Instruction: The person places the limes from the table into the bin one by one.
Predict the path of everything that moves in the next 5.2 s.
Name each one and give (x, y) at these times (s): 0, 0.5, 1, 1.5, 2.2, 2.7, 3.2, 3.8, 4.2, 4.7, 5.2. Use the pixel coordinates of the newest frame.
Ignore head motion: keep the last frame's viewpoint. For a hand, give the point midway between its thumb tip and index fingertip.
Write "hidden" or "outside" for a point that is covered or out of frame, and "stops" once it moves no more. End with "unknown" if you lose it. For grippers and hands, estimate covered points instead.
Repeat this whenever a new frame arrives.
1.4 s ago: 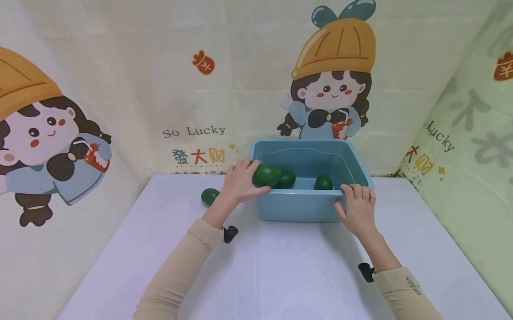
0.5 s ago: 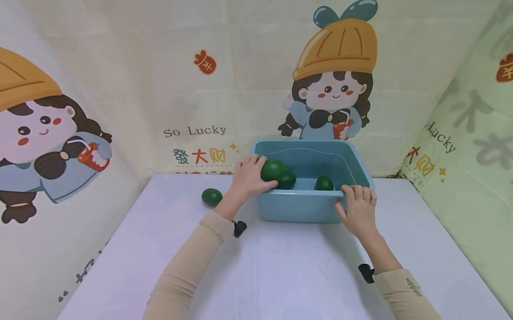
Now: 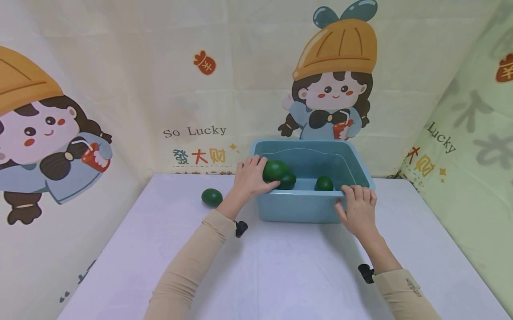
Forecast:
green lime: (276, 171) (269, 181) stops
left hand: (273, 171) (269, 170) (261, 169) (247, 166) (226, 171) (218, 178) (211, 186) (208, 194) (206, 196) stops

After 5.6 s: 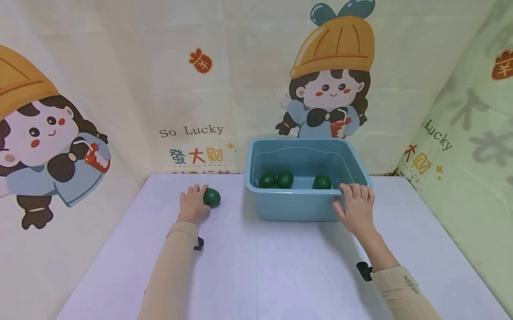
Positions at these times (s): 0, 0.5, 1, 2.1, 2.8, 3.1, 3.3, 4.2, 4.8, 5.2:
green lime: (211, 197) (211, 197) (211, 196) (211, 197) (210, 197) (210, 196) (211, 194) (216, 188) (217, 184) (217, 181)
left hand: (205, 199) (204, 198) (205, 199) (206, 200) (206, 201) (206, 199) (207, 198) (212, 191) (213, 188) (213, 183)

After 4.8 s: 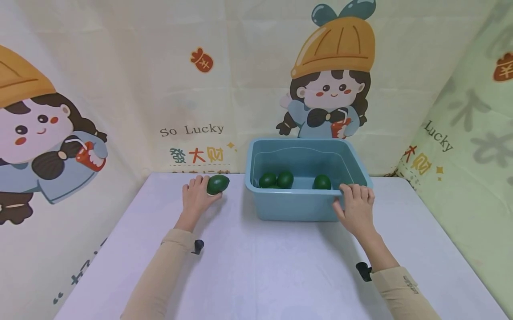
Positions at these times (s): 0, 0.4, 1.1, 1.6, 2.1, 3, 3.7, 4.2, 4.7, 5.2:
green lime: (217, 184) (217, 181) (225, 173) (231, 170) (239, 167) (259, 165) (275, 166) (285, 169) (292, 170) (298, 170)
left hand: (213, 187) (213, 183) (221, 175) (227, 171) (235, 169) (254, 168) (271, 169) (282, 170) (289, 171) (295, 173)

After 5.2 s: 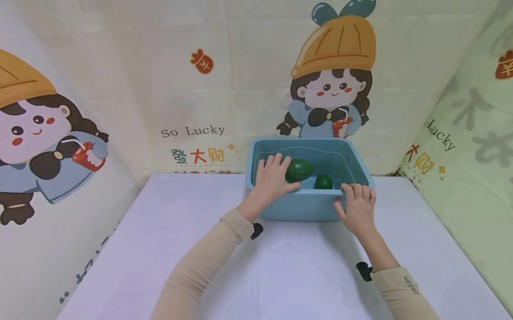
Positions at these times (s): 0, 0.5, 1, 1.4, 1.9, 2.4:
green lime: (299, 170) (304, 173) (302, 184) hidden hidden hidden
left hand: (296, 172) (301, 175) (303, 175) (299, 175) (293, 176) (278, 176)

